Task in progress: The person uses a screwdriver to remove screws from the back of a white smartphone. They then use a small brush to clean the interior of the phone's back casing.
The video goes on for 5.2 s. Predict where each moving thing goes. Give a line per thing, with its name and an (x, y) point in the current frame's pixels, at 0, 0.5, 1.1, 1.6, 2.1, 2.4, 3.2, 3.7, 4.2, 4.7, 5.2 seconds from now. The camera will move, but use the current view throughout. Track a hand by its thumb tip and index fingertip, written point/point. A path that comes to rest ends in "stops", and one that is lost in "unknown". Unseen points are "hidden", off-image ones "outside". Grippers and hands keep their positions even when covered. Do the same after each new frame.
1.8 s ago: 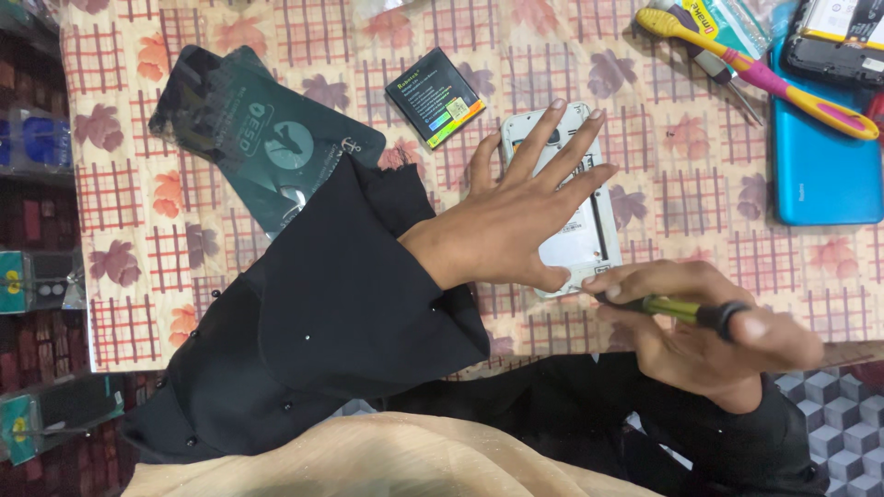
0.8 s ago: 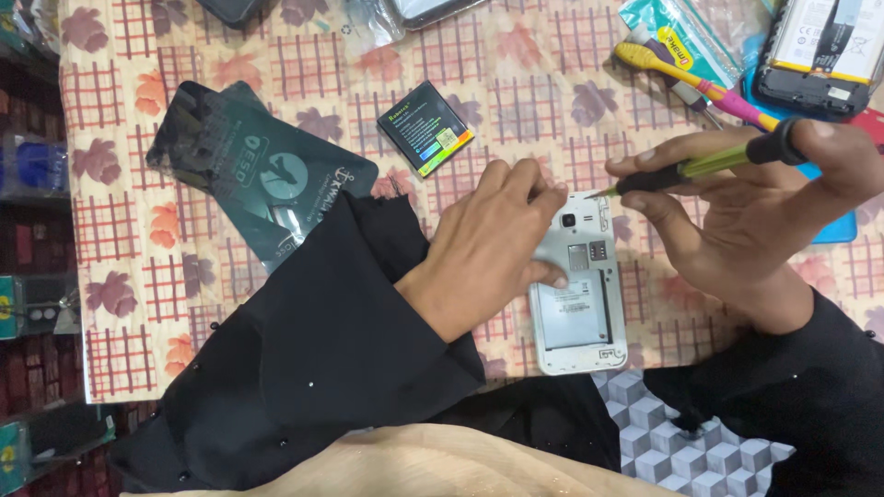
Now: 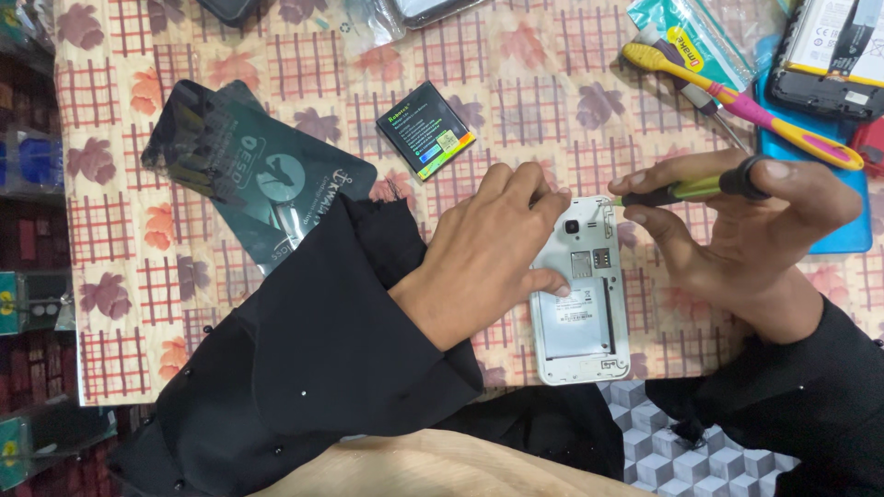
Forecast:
white smartphone: (579, 289) (578, 290) (581, 290) (583, 291) (582, 291) (581, 292) (582, 290) (582, 291) (582, 292) (556, 273) (556, 272)
green and black screwdriver: (688, 191) (691, 189) (691, 191) (697, 195) (706, 184) (720, 192) (717, 196) (704, 195) (725, 202) (697, 259) (688, 269)
left hand: (557, 296)/(562, 202) (556, 297)/(559, 202) (559, 296)/(546, 189) (559, 298)/(537, 205) (559, 300)/(538, 205) (560, 300)/(537, 203) (559, 299)/(538, 202) (561, 298)/(537, 203) (559, 300)/(535, 205) (536, 274)/(508, 192) (528, 247)/(508, 183)
right hand: (635, 207)/(736, 167) (656, 214)/(752, 156) (643, 219)/(746, 165) (664, 212)/(745, 165) (637, 210)/(741, 164) (655, 199)/(765, 165) (654, 202)/(756, 166) (644, 205)/(738, 170) (653, 221)/(794, 186) (748, 269)/(650, 277) (653, 309)/(635, 276)

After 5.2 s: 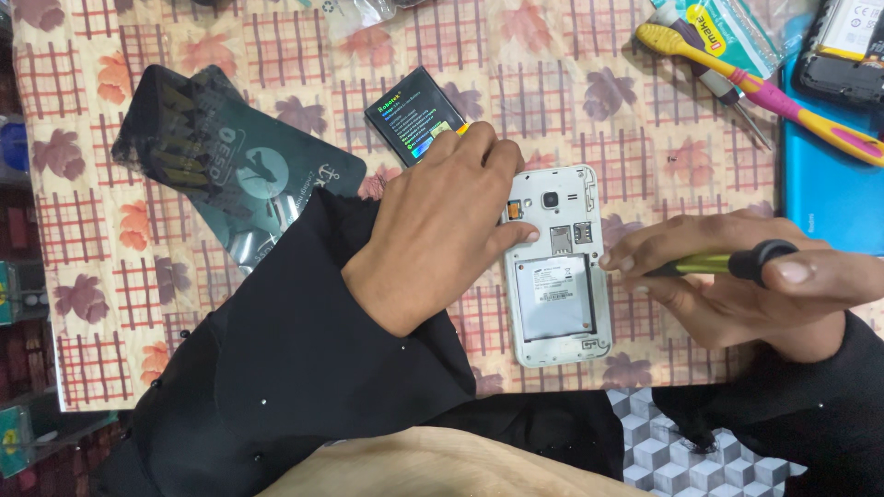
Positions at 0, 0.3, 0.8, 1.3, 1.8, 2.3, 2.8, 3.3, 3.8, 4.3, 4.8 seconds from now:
green and black screwdriver: (699, 264) (691, 281) (697, 285) (672, 270) (681, 271) (677, 273) (672, 276) (670, 284) (682, 275) (707, 269) (705, 126)
left hand: (528, 238)/(508, 169) (529, 239)/(510, 169) (528, 238)/(508, 168) (533, 247)/(514, 163) (540, 277)/(531, 161) (541, 272)/(533, 166) (539, 275)/(528, 168) (540, 274)/(529, 170) (541, 277)/(528, 173) (542, 277)/(528, 175) (549, 276)/(540, 171)
right hand: (658, 305)/(642, 269) (717, 299)/(639, 285) (660, 305)/(702, 295) (655, 296)/(698, 259) (644, 306)/(733, 269) (662, 309)/(717, 261) (663, 305)/(664, 281) (657, 315)/(657, 281) (660, 296)/(673, 276) (673, 278)/(674, 262) (696, 157)/(720, 68)

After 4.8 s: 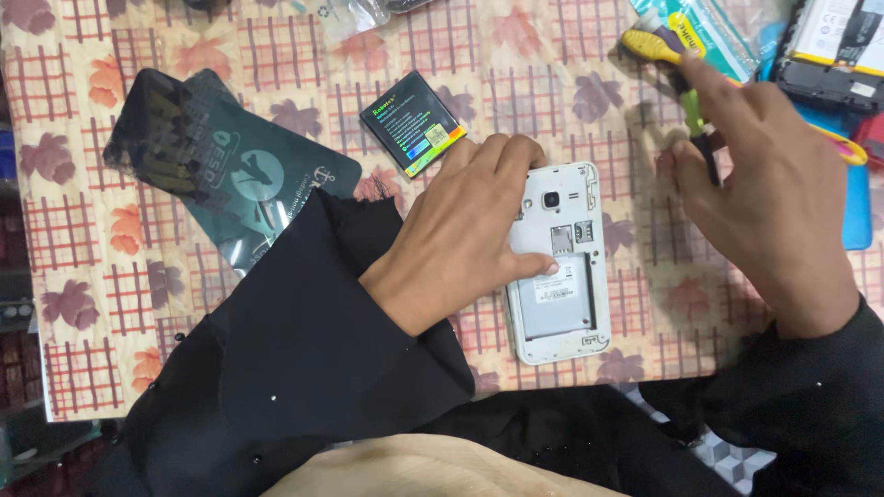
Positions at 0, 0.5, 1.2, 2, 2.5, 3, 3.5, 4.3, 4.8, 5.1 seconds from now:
white smartphone: (555, 262) (559, 266) (566, 276) (568, 287) (566, 287) (575, 249) (561, 254) (556, 246) stops
green and black screwdriver: (695, 121) (673, 139) (673, 139) (673, 139) (673, 139) (673, 139) (673, 139) (671, 362) (654, 375) (655, 377)
left hand: (548, 272)/(537, 170) (554, 241)/(545, 173) (551, 185)/(542, 174) (534, 226)/(539, 180) (528, 219)/(537, 180) (540, 197)/(529, 174) (528, 206)/(533, 166) (542, 256)/(552, 138) stops
right hand: (685, 155)/(705, 70) (594, 227)/(593, 146) (590, 256)/(597, 179) (605, 267)/(595, 171) (609, 274)/(593, 168) (615, 220)/(604, 139) (679, 175)/(726, 105) (658, 384)/(644, 349) (742, 391)/(635, 364) (759, 396)/(636, 365)

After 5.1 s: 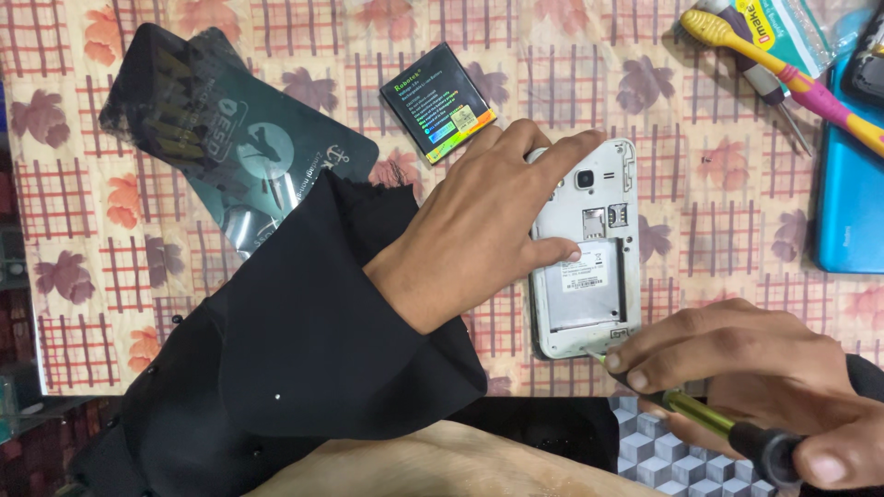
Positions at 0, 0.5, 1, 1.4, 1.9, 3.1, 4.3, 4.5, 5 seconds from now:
white smartphone: (586, 248) (587, 248) (585, 248) (585, 248) (588, 257) (593, 260) (596, 257) (592, 259) (587, 267)
green and black screwdriver: (693, 410) (693, 412) (704, 422) (694, 433) (813, 179) (753, 158) stops
left hand: (567, 254)/(593, 128) (567, 254)/(593, 128) (567, 253)/(590, 129) (567, 255)/(591, 127) (566, 257)/(595, 140) (572, 237)/(558, 169) (577, 278)/(570, 147) (570, 270)/(577, 146) (570, 275)/(564, 165)
right hand: (805, 438)/(659, 382) (787, 442)/(651, 389) (819, 454)/(660, 389) (742, 444)/(640, 402) (776, 198)/(839, 126) (605, 264)/(635, 152) (603, 256)/(656, 157) (605, 280)/(640, 159) (599, 276)/(652, 174)

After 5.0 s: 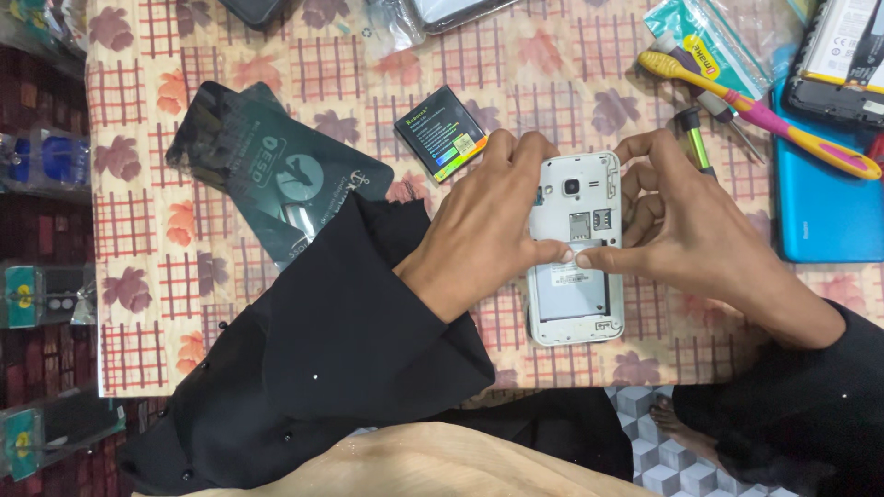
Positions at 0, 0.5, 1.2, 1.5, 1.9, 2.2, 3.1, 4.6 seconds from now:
green and black screwdriver: (699, 149) (699, 149) (715, 166) (804, 101) (752, 133) (712, 229) (694, 263) (754, 102)
yellow and pink toothbrush: (758, 113) (758, 113) (723, 94) (744, 141) (715, 126) stops
left hand: (560, 256)/(545, 157) (564, 263)/(557, 159) (566, 261)/(570, 153) (565, 258)/(567, 151) (564, 258)/(564, 153) (564, 259)/(561, 152) stops
right hand: (587, 258)/(624, 165) (601, 256)/(615, 146) (707, 162)/(727, 87) (777, 119)/(801, 74) (689, 181)/(798, 72) (680, 265)/(773, 180) (683, 306)/(688, 265) (737, 146)/(774, 74)

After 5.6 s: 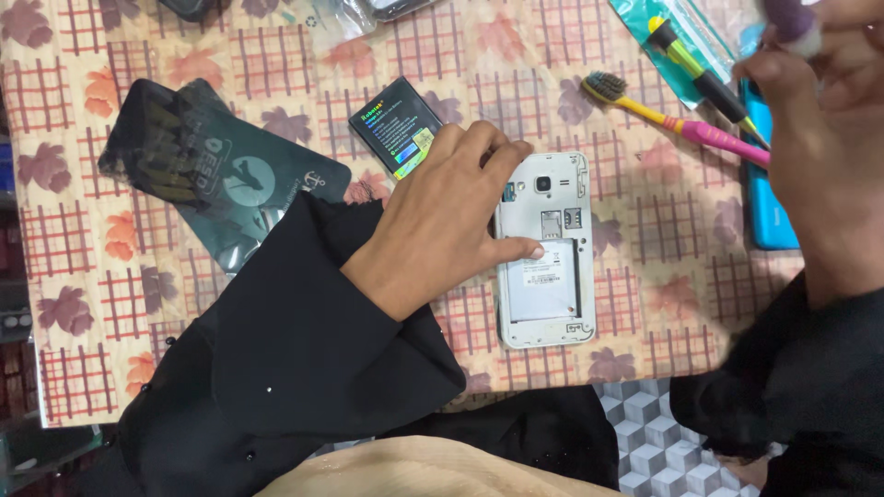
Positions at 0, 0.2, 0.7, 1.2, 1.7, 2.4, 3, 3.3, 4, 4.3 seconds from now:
purple and white screwdriver: (791, 22) (789, 87) (730, 137) (636, 304) (659, 347) (628, 381) (610, 356) (622, 383) (620, 380) (630, 375)
right hand: (759, 84)/(759, 70) (725, 116)/(756, 75) (668, 209)/(765, 124) (710, 305)/(594, 336) (685, 401)/(581, 347) (631, 393)/(595, 371) (601, 404)/(564, 386) (706, 417)/(594, 368) (693, 413)/(581, 364) (714, 410)/(586, 365)

